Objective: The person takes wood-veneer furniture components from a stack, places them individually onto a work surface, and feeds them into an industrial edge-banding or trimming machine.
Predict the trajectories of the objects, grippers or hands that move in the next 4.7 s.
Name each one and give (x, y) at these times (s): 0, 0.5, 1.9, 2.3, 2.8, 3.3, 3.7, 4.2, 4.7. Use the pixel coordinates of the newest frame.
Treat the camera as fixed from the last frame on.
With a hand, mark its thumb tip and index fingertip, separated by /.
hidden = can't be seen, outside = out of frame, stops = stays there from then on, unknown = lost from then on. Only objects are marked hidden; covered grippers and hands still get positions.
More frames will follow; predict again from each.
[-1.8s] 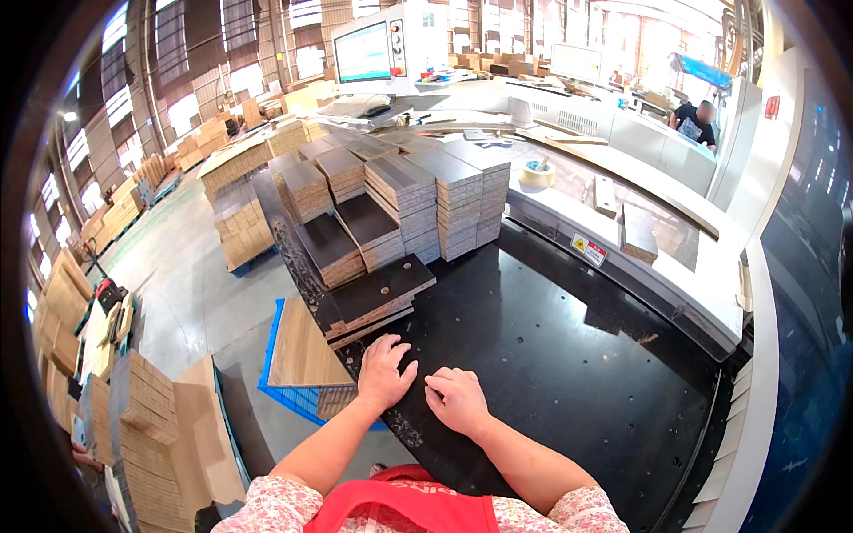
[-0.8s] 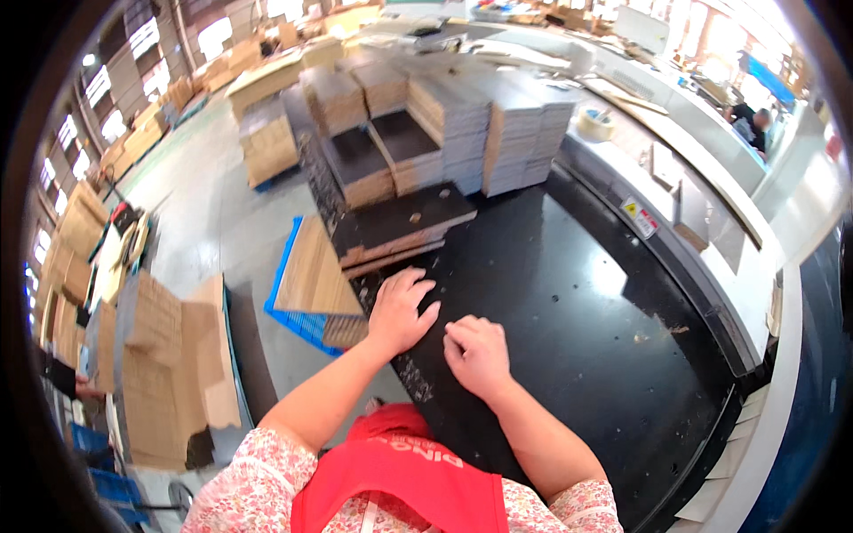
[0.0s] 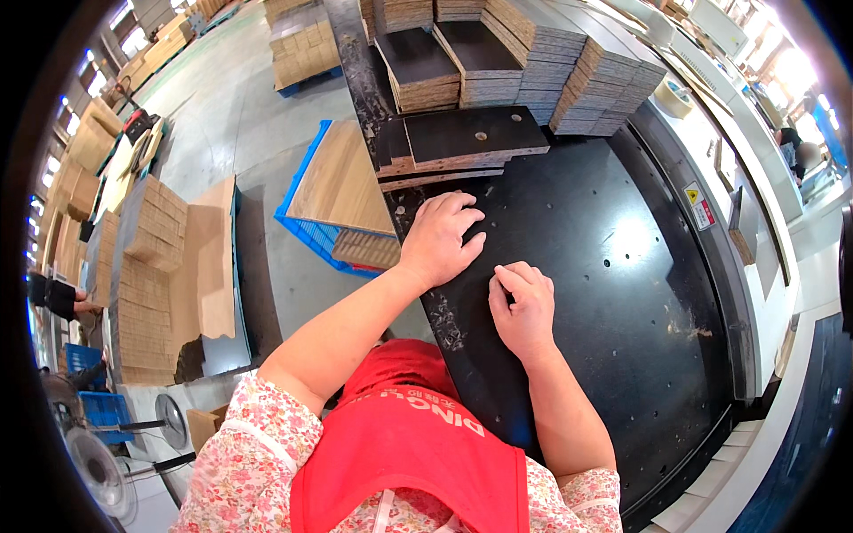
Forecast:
dark veneer panel with drilled holes: hidden hidden hidden hidden (723, 291) (707, 280) (694, 287) (688, 294) (698, 290)
right hand: (493, 283)/(494, 273) (498, 283)/(499, 273) (505, 281)/(505, 273) (501, 281)/(501, 271) (514, 275)/(519, 265) (688, 297)/(698, 293) (670, 310)/(691, 301) (670, 308)/(704, 286) (695, 306)/(702, 305)

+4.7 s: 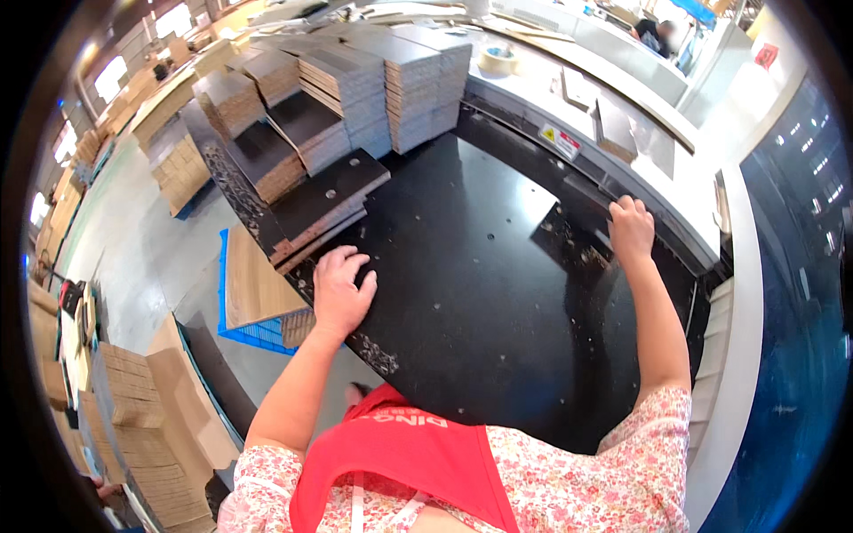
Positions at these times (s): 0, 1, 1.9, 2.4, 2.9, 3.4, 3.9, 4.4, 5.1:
dark veneer panel with drilled holes: (592, 212) (603, 195) (446, 137) (281, 196) (283, 204) stops
plain dark veneer panel: (303, 117) (303, 117) (303, 117) (303, 117) (303, 117) (298, 119) (326, 174) (508, 138) (333, 190)
left hand: (369, 277)/(363, 259) (374, 277)/(367, 261) (394, 286)/(389, 272) (400, 282)/(395, 270) (402, 280)/(396, 269) (401, 279)/(396, 267) (392, 277)/(387, 267) stops
right hand: (606, 225)/(612, 220) (609, 217)/(613, 210) (531, 141)/(522, 118) (354, 155)/(360, 145) (334, 144)/(332, 102) (314, 152)/(318, 114) (356, 179)/(344, 165) (523, 133)/(533, 141) (332, 221)/(330, 185)

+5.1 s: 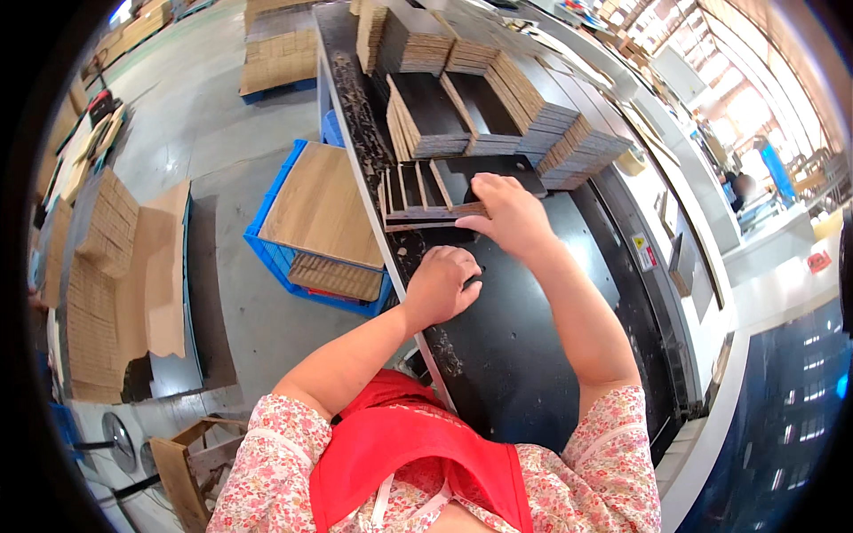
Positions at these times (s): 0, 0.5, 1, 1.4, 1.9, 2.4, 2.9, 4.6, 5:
plain dark veneer panel: (488, 191) (426, 107) (486, 128) (628, 321) (620, 402) (658, 385) (672, 397) hidden hidden
left hand: (477, 286)/(475, 275) (478, 286)/(477, 276) (477, 284)/(475, 273) (468, 282)/(469, 272) (457, 278)/(460, 267) (446, 273)/(450, 261) (441, 262)/(447, 247) (469, 280)/(467, 261) (483, 282)/(480, 264)
right hand: (464, 214)/(479, 182) (415, 143)/(441, 128) (556, 137)/(546, 142) (637, 370)/(639, 360) (600, 424)/(609, 419) (645, 393)/(644, 397) (663, 403)/(661, 409) (617, 317)/(621, 310) (507, 285)/(509, 287)

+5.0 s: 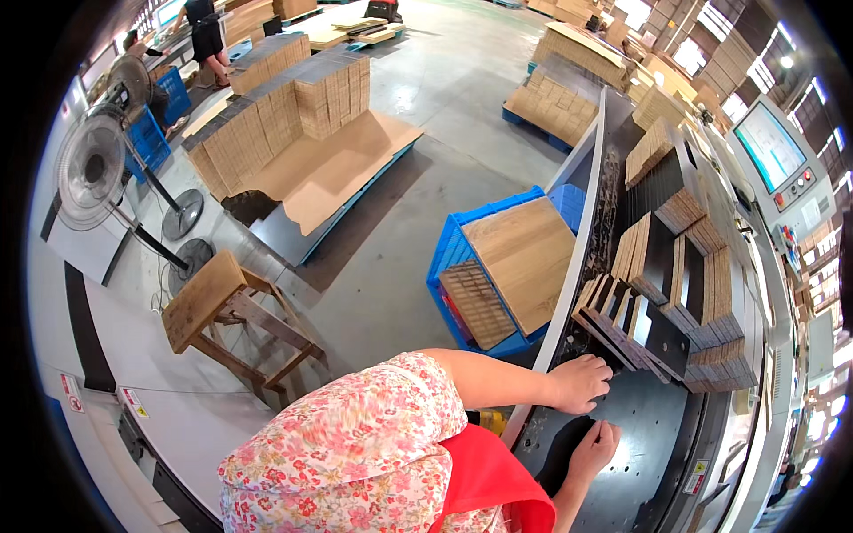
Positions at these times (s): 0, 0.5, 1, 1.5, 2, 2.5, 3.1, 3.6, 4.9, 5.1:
left hand: (589, 407)/(598, 393) (585, 407)/(596, 393) (581, 405)/(594, 392) (582, 403)/(592, 390) (581, 401)/(592, 389) (581, 401)/(592, 388) (582, 401)/(592, 390) (582, 401)/(592, 389) (576, 378)/(587, 370) (576, 377)/(588, 369)
right hand: (600, 424)/(599, 426) (598, 432)/(595, 429) (594, 429)/(596, 425) (594, 427)/(595, 424) (593, 425)/(595, 422) (593, 425)/(596, 421) (595, 426)/(593, 426) (594, 424)/(594, 425) (583, 409)/(585, 408) (584, 407)/(583, 408)

